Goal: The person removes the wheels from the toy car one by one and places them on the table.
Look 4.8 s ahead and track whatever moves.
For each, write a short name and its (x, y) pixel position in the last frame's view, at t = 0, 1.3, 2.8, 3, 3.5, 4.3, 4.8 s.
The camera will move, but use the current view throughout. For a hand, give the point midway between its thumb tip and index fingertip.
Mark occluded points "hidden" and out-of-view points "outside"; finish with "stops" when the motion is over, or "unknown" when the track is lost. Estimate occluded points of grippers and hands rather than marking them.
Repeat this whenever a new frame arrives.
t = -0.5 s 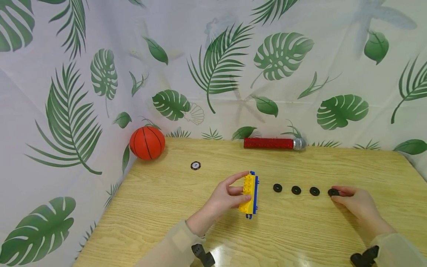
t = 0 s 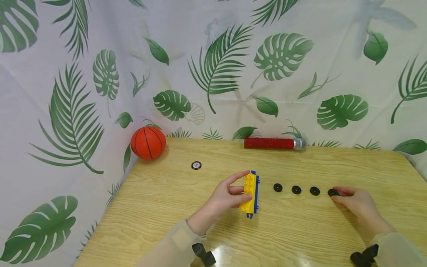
right hand: (330, 186) (317, 176) (276, 177) (273, 179) (271, 183) (270, 187) (274, 186)

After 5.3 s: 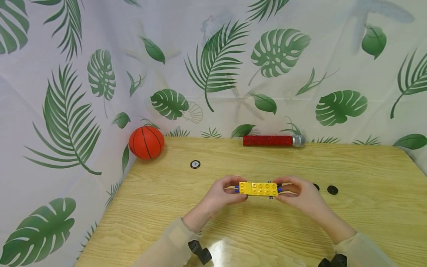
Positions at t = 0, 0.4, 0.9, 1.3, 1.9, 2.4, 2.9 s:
yellow and blue toy car body: (258, 189) (258, 191) (258, 195) (256, 199) (257, 202) stops
left hand: (251, 185) (249, 185) (249, 187) (248, 190) stops
right hand: (275, 183) (274, 186) (273, 191) (272, 195) (273, 197) stops

